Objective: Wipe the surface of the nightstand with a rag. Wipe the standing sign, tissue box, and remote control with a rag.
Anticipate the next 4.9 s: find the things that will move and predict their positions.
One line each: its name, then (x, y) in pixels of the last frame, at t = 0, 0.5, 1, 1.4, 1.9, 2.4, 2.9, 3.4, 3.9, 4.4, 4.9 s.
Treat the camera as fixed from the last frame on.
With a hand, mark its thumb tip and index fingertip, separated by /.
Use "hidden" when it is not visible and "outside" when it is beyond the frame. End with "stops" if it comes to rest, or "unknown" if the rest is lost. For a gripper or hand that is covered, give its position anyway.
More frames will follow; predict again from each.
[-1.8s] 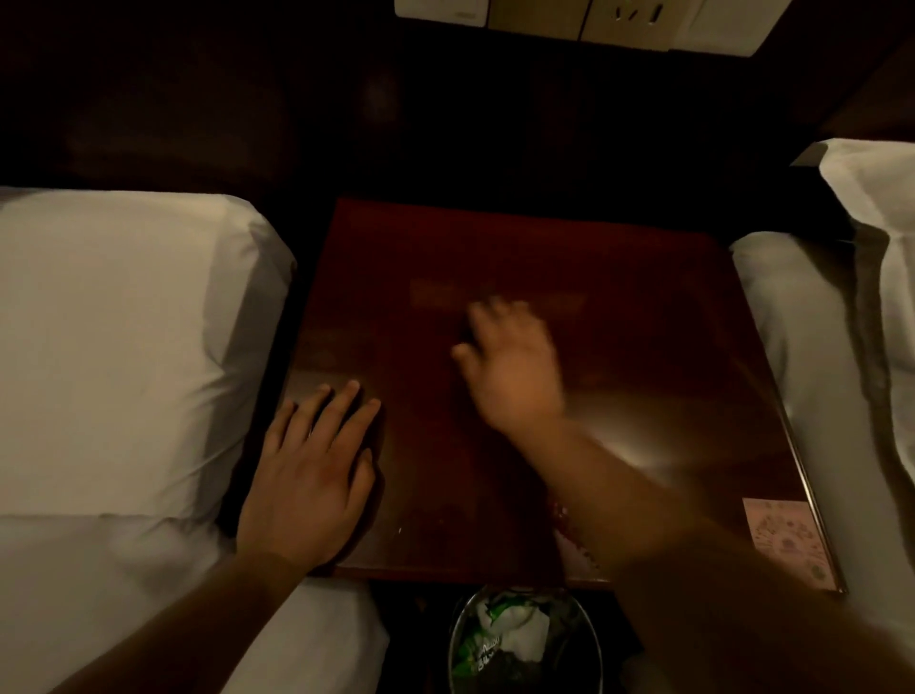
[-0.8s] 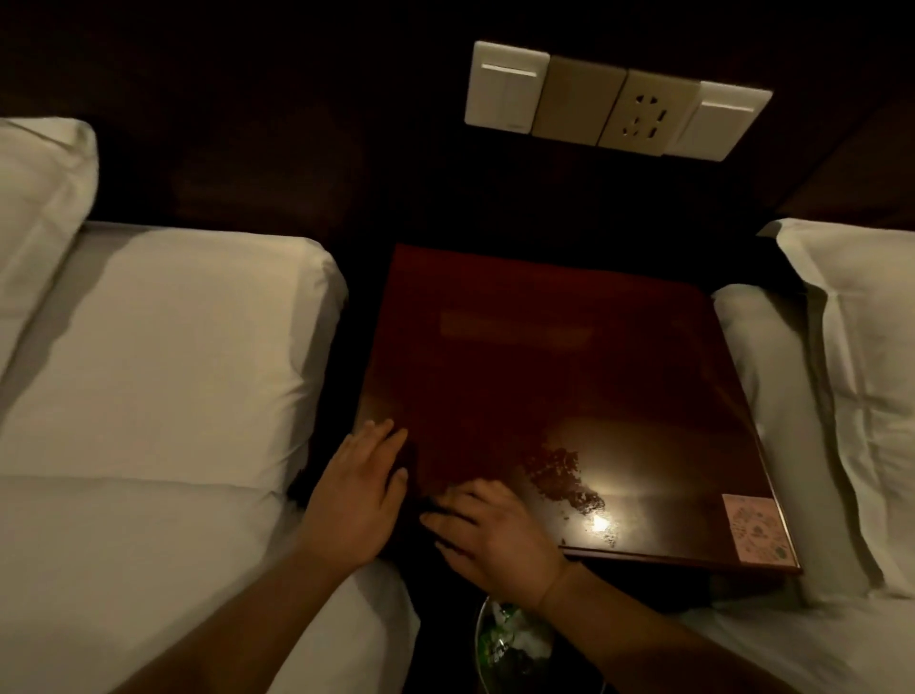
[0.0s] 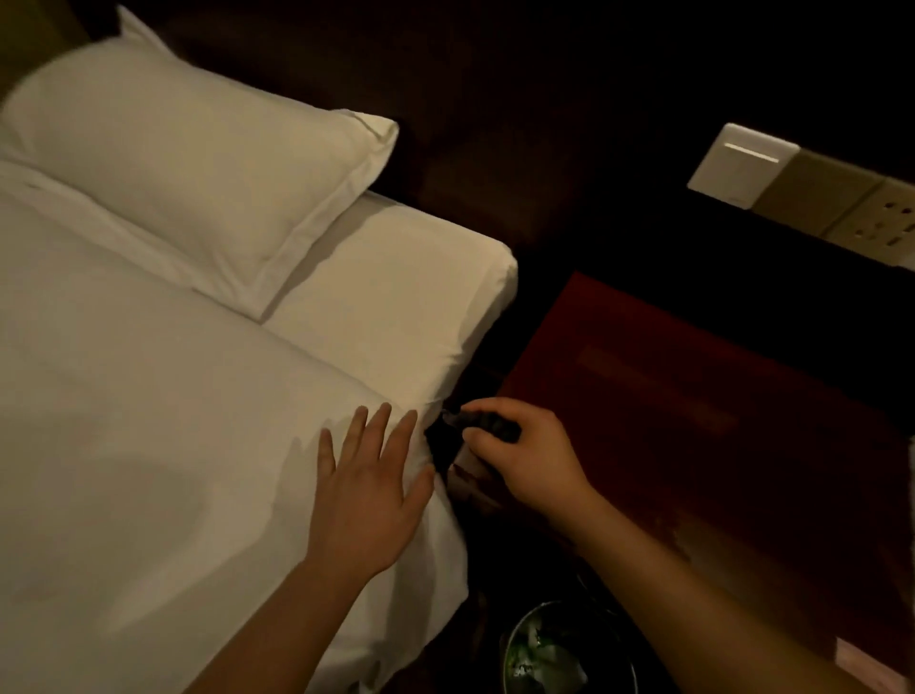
dark rag: (489, 426) (247, 505) outside outside outside outside outside outside outside outside outside
left hand: (427, 465)/(410, 416) (163, 571)/(152, 502) outside outside outside outside outside outside outside outside outside
right hand: (467, 430)/(459, 410) (219, 515)/(202, 498) outside outside outside outside outside outside outside outside outside

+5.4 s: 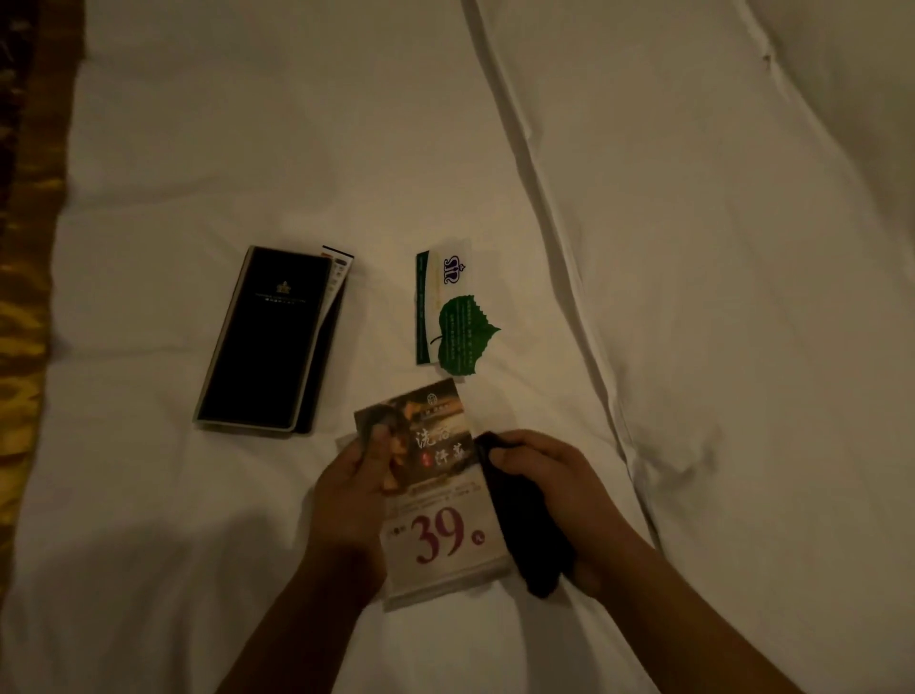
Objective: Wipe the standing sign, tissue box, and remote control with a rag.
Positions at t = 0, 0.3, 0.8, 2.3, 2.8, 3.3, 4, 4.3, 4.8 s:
dark rag: (526, 515) (474, 534) (455, 447) (458, 493) (527, 494) (509, 606) (509, 499) (522, 485) (473, 432)
acrylic standing sign with printed advert: (432, 494) (426, 503) (424, 521) (437, 500) (434, 510) (418, 509) (381, 475) (366, 465) (366, 465)
white sign with green leaf: (453, 310) (453, 310) (453, 310) (453, 310) (453, 310) (453, 310) (453, 310) (460, 311) (466, 366)
left hand: (385, 423)/(417, 434) (416, 417)/(430, 406) (429, 416)/(478, 419) (401, 395)/(457, 429) (391, 412)/(432, 440) (378, 396)/(418, 437) (413, 393)/(378, 357) (465, 301)/(431, 306) (450, 363)/(467, 350)
right hand: (489, 452)/(476, 453) (440, 471)/(429, 457) (444, 427)/(441, 395) (439, 488)/(432, 468) (522, 429)/(502, 428) (447, 550)/(428, 538) (495, 432)/(487, 426) (508, 418)/(500, 413) (458, 432)/(457, 412)

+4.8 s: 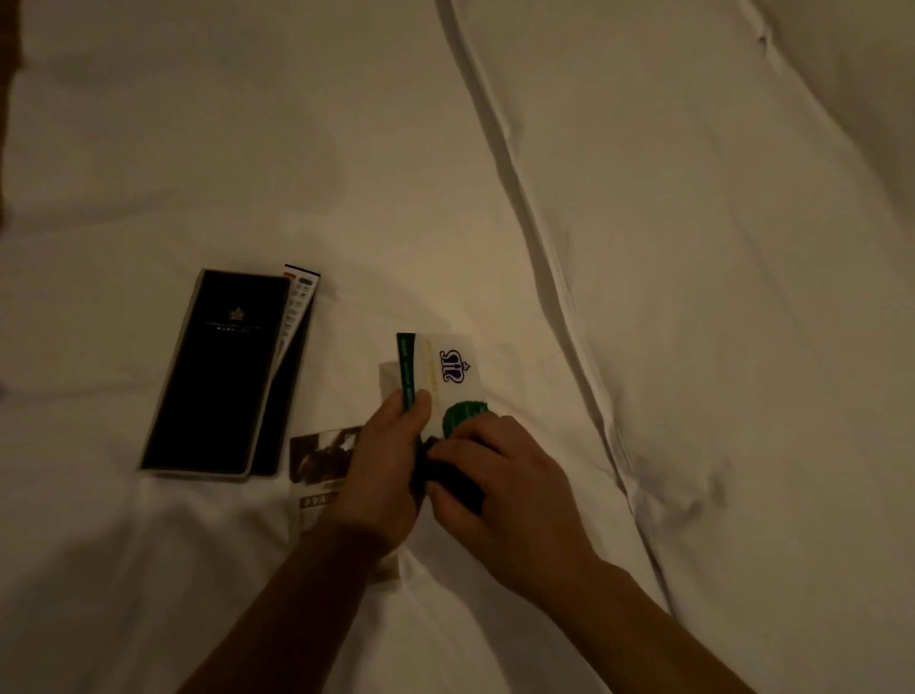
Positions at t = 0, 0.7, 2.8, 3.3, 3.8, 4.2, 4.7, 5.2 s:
dark rag: (450, 479) (432, 506) (453, 549) (465, 590) (520, 535) (489, 611) (505, 462) (510, 557)
white sign with green leaf: (442, 401) (450, 447) hidden hidden (467, 552) (463, 511) (471, 524) (455, 554)
left hand: (425, 395)/(445, 378) (396, 416)/(457, 416) unknown
right hand: (432, 480)/(432, 456) (417, 485)/(421, 463) (424, 528)/(418, 515) (434, 580)/(428, 562) (484, 477)/(473, 467) (455, 536)/(452, 522) (488, 370)/(486, 378) (504, 476)/(494, 487)

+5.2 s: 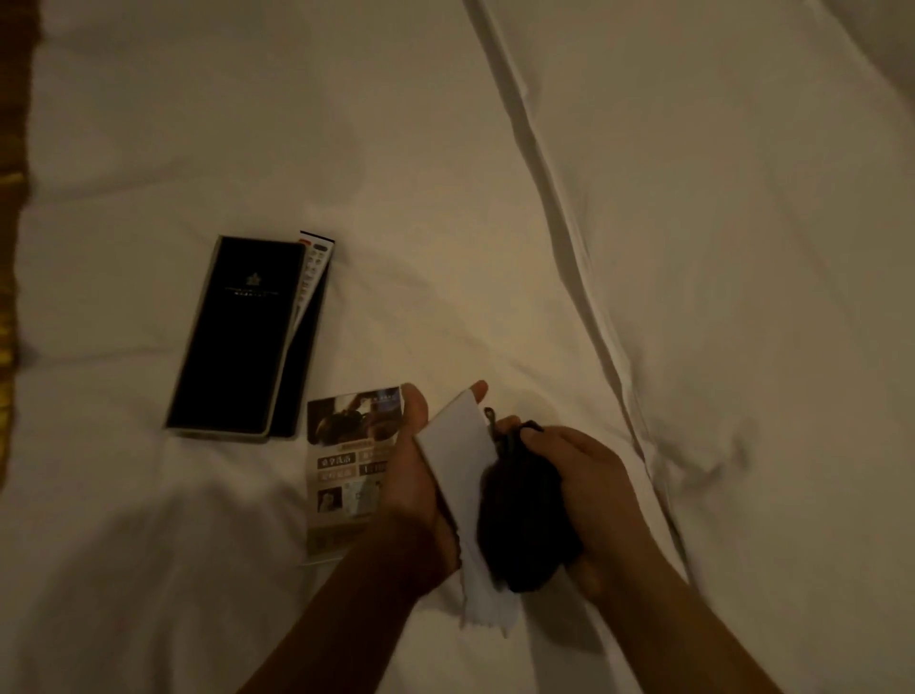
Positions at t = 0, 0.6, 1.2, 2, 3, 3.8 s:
dark rag: (525, 512) (513, 494) (482, 485) (283, 342) (353, 371) (400, 524)
white sign with green leaf: (469, 494) (412, 440) (412, 440) (412, 440) (412, 440) hidden
black leather tissue box holding a remote: (246, 336) (246, 336) (263, 343) (201, 343) (326, 443) (360, 381)
left hand: (419, 384)/(494, 388) (330, 382)/(335, 354) (267, 369)/(256, 363) (185, 358)/(161, 318) (274, 411)/(330, 400) (335, 368)/(353, 362)
right hand: (519, 434)/(509, 444) (508, 419)/(502, 415) (470, 414)/(464, 406) (235, 352)/(259, 304) (315, 367)/(320, 343) (364, 472)/(358, 440)

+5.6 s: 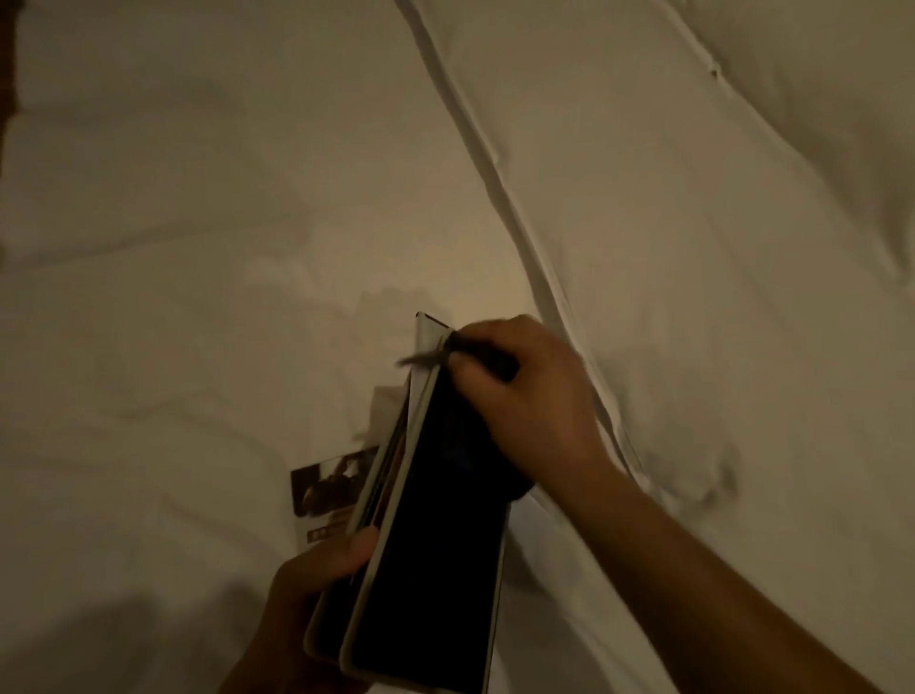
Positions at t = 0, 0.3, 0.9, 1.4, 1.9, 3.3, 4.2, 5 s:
dark rag: (489, 408) (443, 541) (469, 492) (477, 471) (485, 532) (598, 477) (794, 631) outside
black leather tissue box holding a remote: hidden (406, 462) (408, 465) (415, 499) (342, 420) (295, 532) (608, 544) outside
right hand: (454, 353)/(449, 329) (391, 503)/(381, 469) (437, 450)/(432, 422) (462, 396)/(459, 379) (481, 453)/(488, 439) (563, 398)/(560, 388) (888, 558)/(895, 551) outside

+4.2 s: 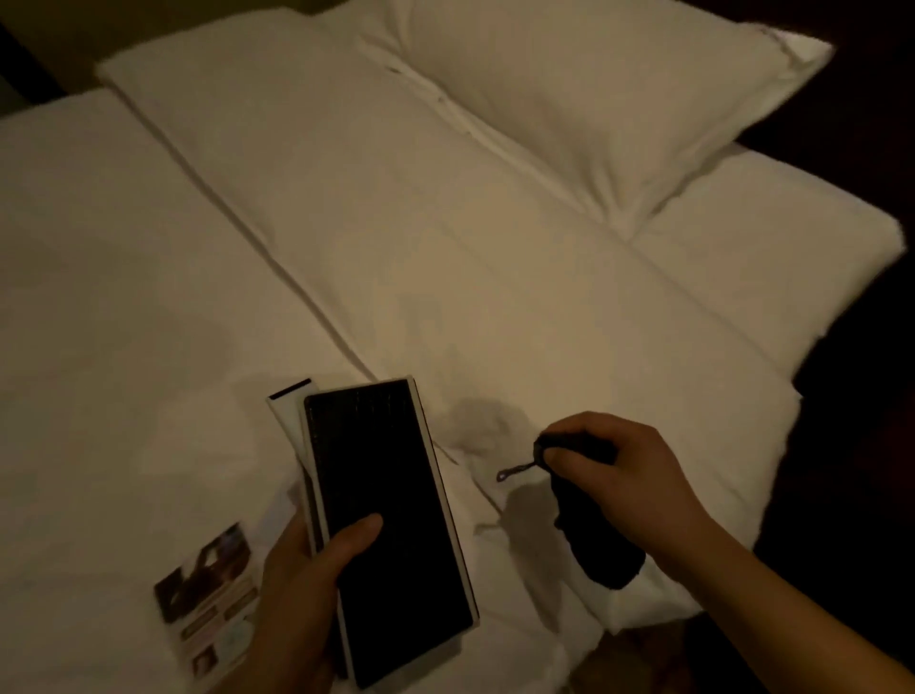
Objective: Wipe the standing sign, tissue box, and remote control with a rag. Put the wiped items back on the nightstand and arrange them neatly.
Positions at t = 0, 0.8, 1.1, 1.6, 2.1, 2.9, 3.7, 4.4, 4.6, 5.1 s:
dark rag: (593, 518) outside outside outside outside outside outside outside outside hidden
black leather tissue box holding a remote: (386, 527) (895, 606) outside outside outside outside outside stops
left hand: (381, 525)/(360, 484) outside/(866, 541) outside outside outside outside outside outside (895, 511)/(845, 420) (703, 496)/(646, 419)
right hand: (545, 450)/(537, 446) outside outside outside outside outside outside outside outside (852, 510)/(841, 452)

